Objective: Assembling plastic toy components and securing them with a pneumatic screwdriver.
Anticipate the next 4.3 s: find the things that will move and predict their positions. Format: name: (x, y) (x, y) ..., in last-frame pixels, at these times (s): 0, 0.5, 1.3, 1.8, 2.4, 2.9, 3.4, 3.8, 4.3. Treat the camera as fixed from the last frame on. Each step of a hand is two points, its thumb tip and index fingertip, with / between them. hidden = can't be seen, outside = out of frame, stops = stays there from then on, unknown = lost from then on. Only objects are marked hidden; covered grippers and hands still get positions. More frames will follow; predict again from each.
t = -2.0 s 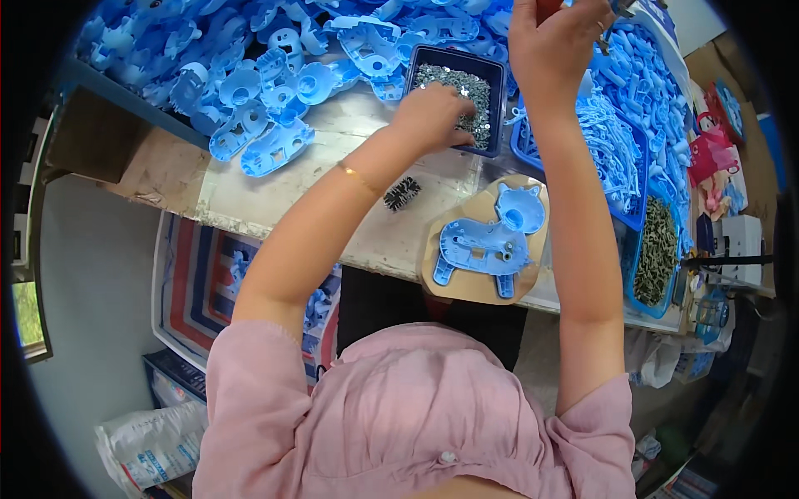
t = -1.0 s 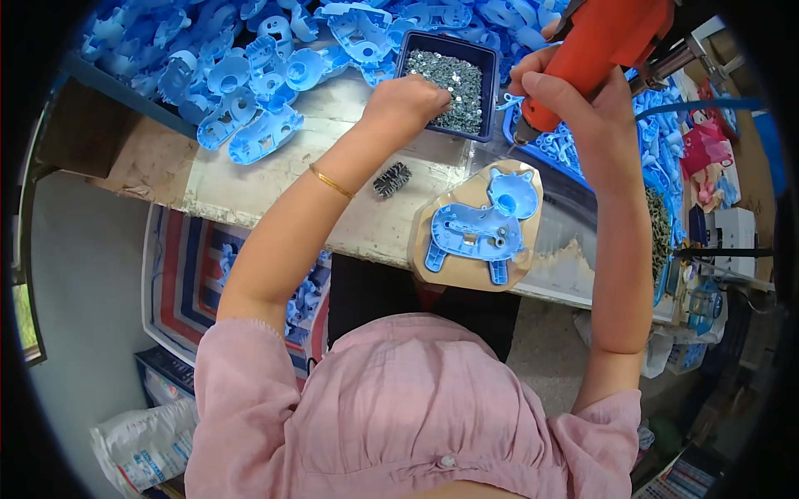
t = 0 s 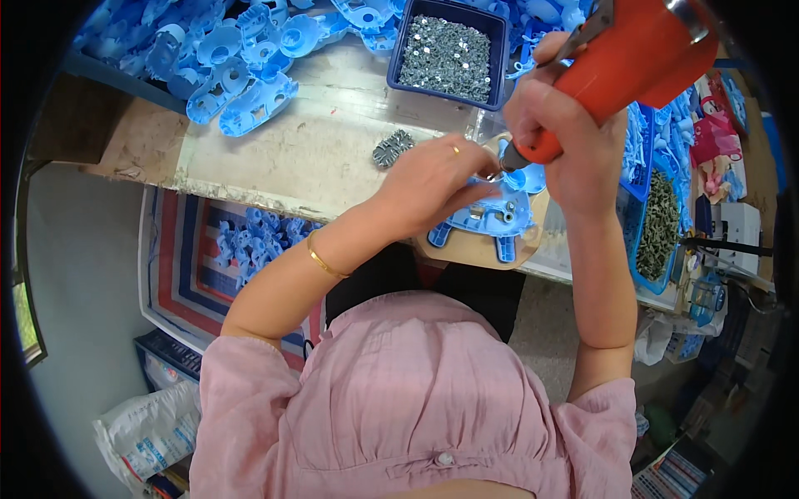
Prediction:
orange power screwdriver: (612, 72) (563, 94) (560, 101) outside stops
black pneumatic screwdriver: (703, 44) (703, 44) (703, 44) (703, 44) (669, 170) (689, 176) (649, 21) (615, 16) (615, 16)
blue toy body shell: (492, 210) (492, 210) (492, 210) (492, 210) (490, 199) (496, 191) (446, 252) hidden hidden
left hand: (493, 200)/(492, 162) (467, 225)/(472, 161) (467, 224)/(473, 164) (474, 219)/(468, 166) (489, 243)/(497, 225) (489, 240)/(495, 226) (403, 298)/(408, 278) (313, 293)/(313, 228) (569, 243)/(602, 219)
right hand: (525, 93)/(527, 48) (478, 127)/(487, 95) (475, 131)/(486, 111) unknown

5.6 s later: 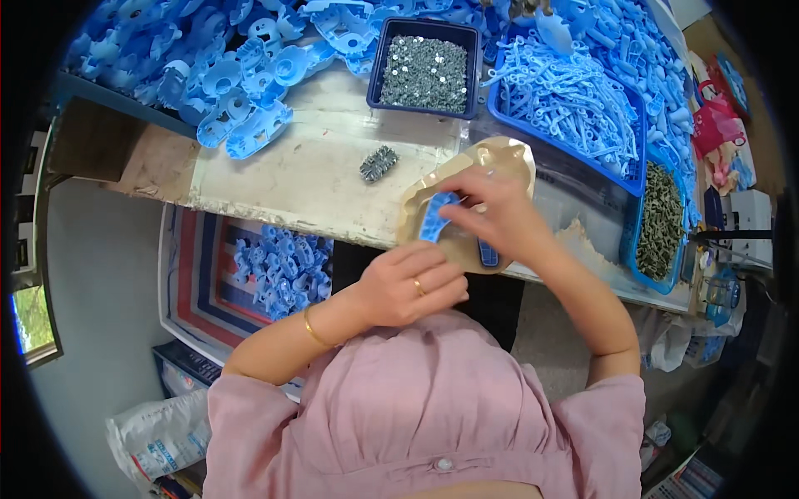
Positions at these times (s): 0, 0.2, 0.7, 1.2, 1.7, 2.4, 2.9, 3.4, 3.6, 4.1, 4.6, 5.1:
blue toy body shell: hidden hidden hidden (553, 150) (461, 206) (468, 211) stops
blue toy leg piece: (437, 217) (424, 221) (425, 223) (422, 244) stops
thin blue plastic lever: hidden hidden hidden hidden hidden hidden hidden (509, 178) (495, 208) (491, 221) (501, 220) (487, 222)
small metal spring: hidden hidden hidden hidden hidden hidden hidden hidden hidden (676, 225) (625, 199) (512, 222)
left hand: (455, 287)/(458, 278) (422, 255)/(428, 246) (417, 233)/(423, 226) (414, 255)/(417, 243) (423, 259)/(428, 247) (430, 251)/(440, 243) (461, 251)/(469, 242) (504, 176)/(516, 174) (497, 183)/(502, 188) (491, 205)/(493, 210) (499, 221)/(504, 219) (500, 224)/(487, 210)
right hand: (449, 212)/(445, 190) (488, 179)/(488, 155) outside (561, 180)/(567, 156) (471, 249)/(447, 229) (573, 139)/(576, 132) (613, 106)/(611, 121) (562, 185)/(550, 181) (613, 207)/(611, 200) (674, 222)/(676, 222) (628, 203)/(626, 188) (516, 207)/(508, 204)

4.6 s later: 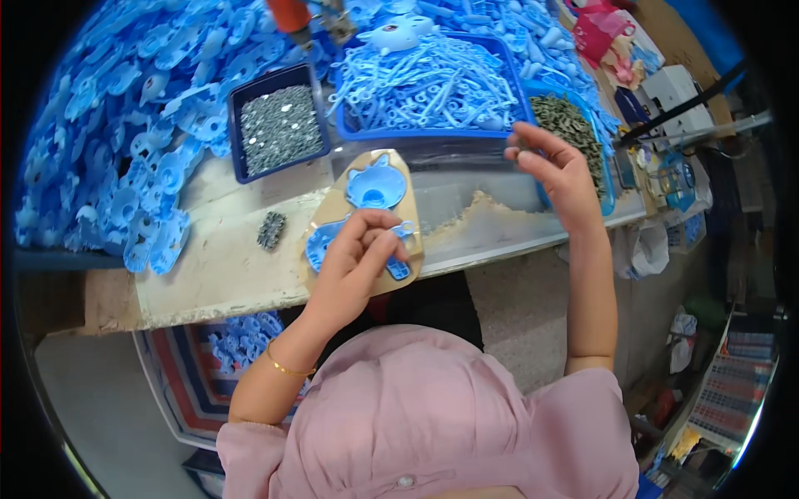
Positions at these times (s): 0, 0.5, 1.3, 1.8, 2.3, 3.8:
orange power screwdriver: (290, 15) (290, 15) (290, 15) (290, 15) (290, 15) (385, 8)
thin blue plastic lever: (397, 231) (384, 239) (368, 234) (364, 234) (368, 238) (352, 241)
small metal spring: (514, 151) (391, 235) (389, 222) (379, 233) (378, 238) (375, 241)
left hand: (391, 235)/(397, 229) (392, 237)/(378, 228) (362, 257)/(344, 219) (345, 250)/(333, 230) (344, 247)/(336, 245) (336, 193)/(324, 184)
right hand: (526, 152)/(518, 138) (400, 214)/(396, 213) (400, 221)/(399, 203) (389, 227)/(390, 210) (391, 227)/(384, 217) (277, 110)/(265, 60)

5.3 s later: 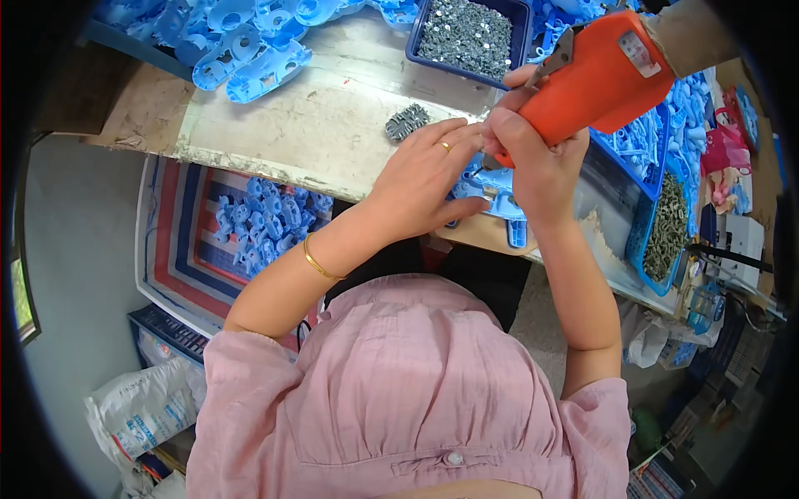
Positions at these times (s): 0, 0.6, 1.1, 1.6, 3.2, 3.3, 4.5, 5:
orange power screwdriver: (584, 85) (583, 87) outside stops
black pneumatic screwdriver: (602, 45) (602, 45) (602, 45) (695, 113) outside stops
blue toy body shell: (492, 193) (492, 193) (492, 193) (514, 187) hidden hidden hidden hidden
left hand: (480, 205)/(486, 141) (479, 203)/(485, 141) (487, 217)/(495, 155) (501, 228)/(512, 200) (312, 252)/(305, 187) (339, 246)/(338, 182) (503, 259)/(527, 222) (475, 260)/(489, 243)

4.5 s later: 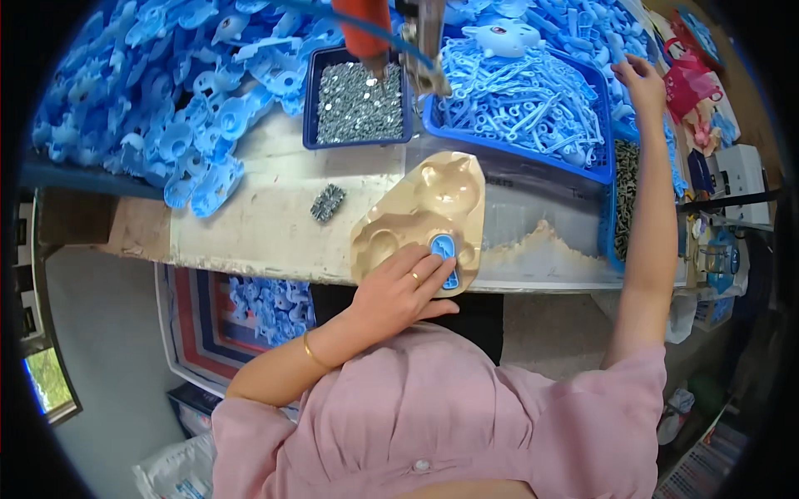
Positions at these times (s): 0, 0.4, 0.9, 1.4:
blue toy body shell: (217, 186) (217, 186) (213, 186) (362, 250)
blue toy leg piece: hidden (395, 240) (358, 269) (359, 286)
beige molded assembly jig: (422, 227) (422, 227) (422, 227) (405, 250)
left hand: (448, 300)/(455, 261) (410, 311)/(412, 296) (210, 216)/(205, 204) (328, 282)/(332, 272)
right hand: (620, 57)/(620, 56) (413, 234)/(409, 212) (387, 243)/(379, 229) (434, 253)/(424, 246)

